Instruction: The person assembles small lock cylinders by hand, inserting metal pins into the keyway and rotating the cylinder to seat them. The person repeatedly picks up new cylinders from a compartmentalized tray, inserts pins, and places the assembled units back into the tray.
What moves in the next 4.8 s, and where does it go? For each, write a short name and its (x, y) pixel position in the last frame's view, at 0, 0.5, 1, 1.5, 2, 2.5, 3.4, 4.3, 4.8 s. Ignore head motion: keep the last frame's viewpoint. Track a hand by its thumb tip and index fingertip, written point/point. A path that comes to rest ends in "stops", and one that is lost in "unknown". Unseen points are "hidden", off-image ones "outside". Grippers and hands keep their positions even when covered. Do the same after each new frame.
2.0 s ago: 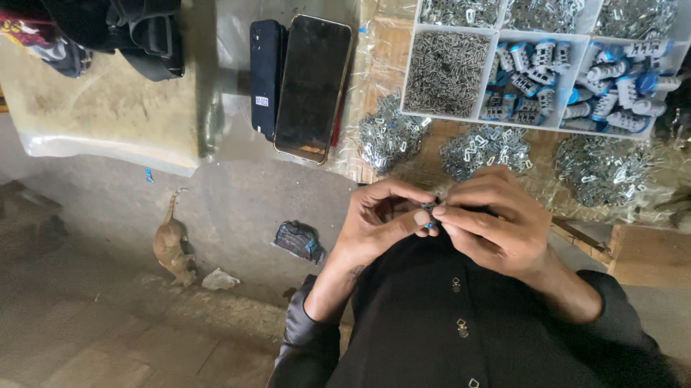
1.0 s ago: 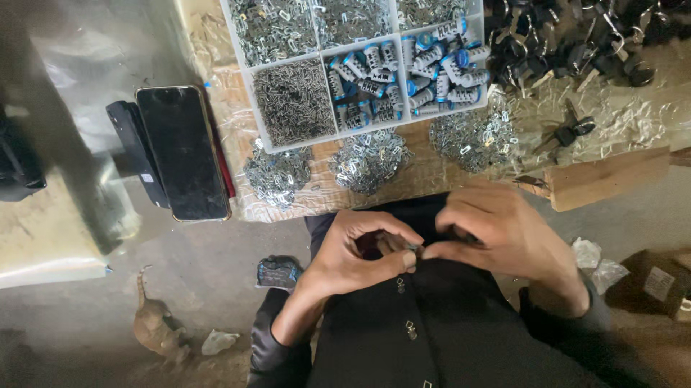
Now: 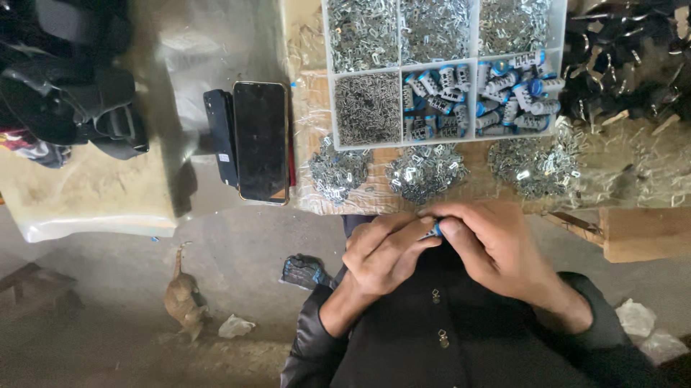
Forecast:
grey lock cylinder with blue cap: (431, 230) (454, 204) hidden hidden hidden hidden hidden hidden hidden
grey lock cylinder with blue cap: hidden hidden hidden hidden hidden hidden (299, 137) (361, 128) (370, 127)
key with black head: (564, 180) (478, 200) hidden hidden hidden hidden hidden hidden hidden
key with black head: hidden hidden hidden (642, 128) (613, 130) (607, 143) (593, 169) stops
left hand: (443, 241)/(429, 222) (431, 213)/(412, 206) (412, 186)/(397, 185) (481, 149)/(481, 131) (520, 136)/(524, 117) (497, 119)/(486, 96) (308, 137)/(296, 134) (356, 135)/(348, 110) (365, 137)/(358, 111)
right hand: (444, 222)/(436, 208) (511, 229)/(491, 225) (585, 39)/(581, 31) (655, 147)/(661, 137) (600, 150)/(610, 138) (586, 106)/(578, 88) (373, 102)/(392, 98) (379, 99)/(402, 105) (377, 113)/(385, 117)

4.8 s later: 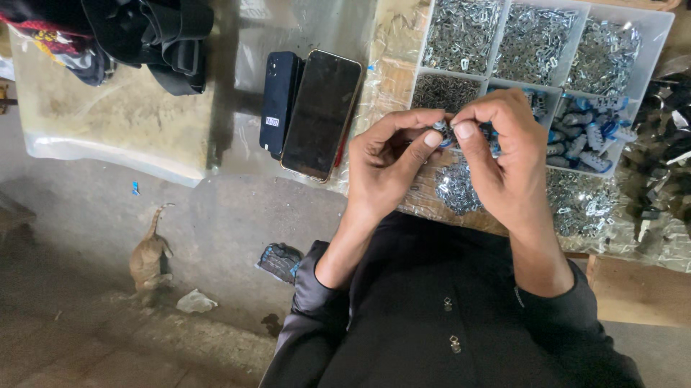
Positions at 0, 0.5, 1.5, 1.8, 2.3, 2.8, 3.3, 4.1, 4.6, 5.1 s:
grey lock cylinder with blue cap: (443, 133) (442, 132) (439, 132) (437, 132) (442, 136) (441, 136) (422, 129) (441, 128) stops
left hand: (436, 140)/(436, 114) (438, 139)/(438, 113) (434, 137)/(435, 113) (433, 136)/(432, 115) (435, 141)/(436, 117) (435, 141)/(435, 117) (414, 134)/(412, 110) (435, 133)/(436, 108) (435, 138)/(435, 115) (433, 136)/(436, 115)
right hand: (460, 121)/(465, 126) (453, 124)/(461, 128) (454, 129)/(462, 133) (451, 132)/(460, 129) (457, 125)/(468, 133) (454, 126)/(465, 135) (442, 109)/(464, 105) (458, 121)/(459, 119) (455, 123)/(462, 123) (470, 109)/(488, 131)

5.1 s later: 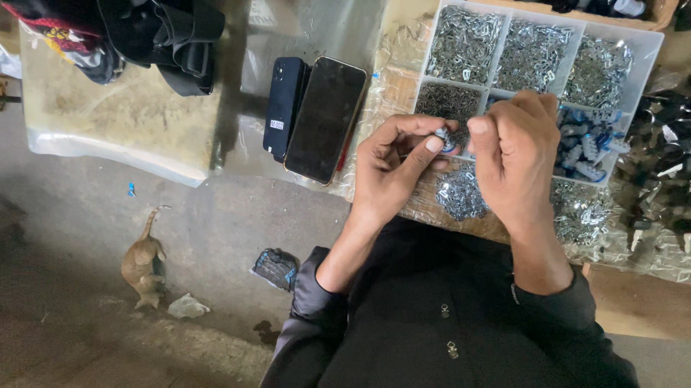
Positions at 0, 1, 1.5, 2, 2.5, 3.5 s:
grey lock cylinder with blue cap: (445, 139) (421, 135) (433, 138) (448, 142) (444, 146) (423, 226)
key with black head: (640, 228) (640, 228) (640, 228) (640, 228) (640, 228) (626, 249)
left hand: (435, 143)/(438, 123) (411, 137)/(413, 118) (423, 136)/(428, 118) (440, 147)/(442, 126) (439, 152)/(439, 129) (417, 227)/(413, 211)
right hand: (471, 118)/(488, 140) (445, 127)/(462, 113) (459, 116)/(473, 115) (467, 138)/(473, 137) (453, 150)/(463, 142) (611, 258)/(632, 245)

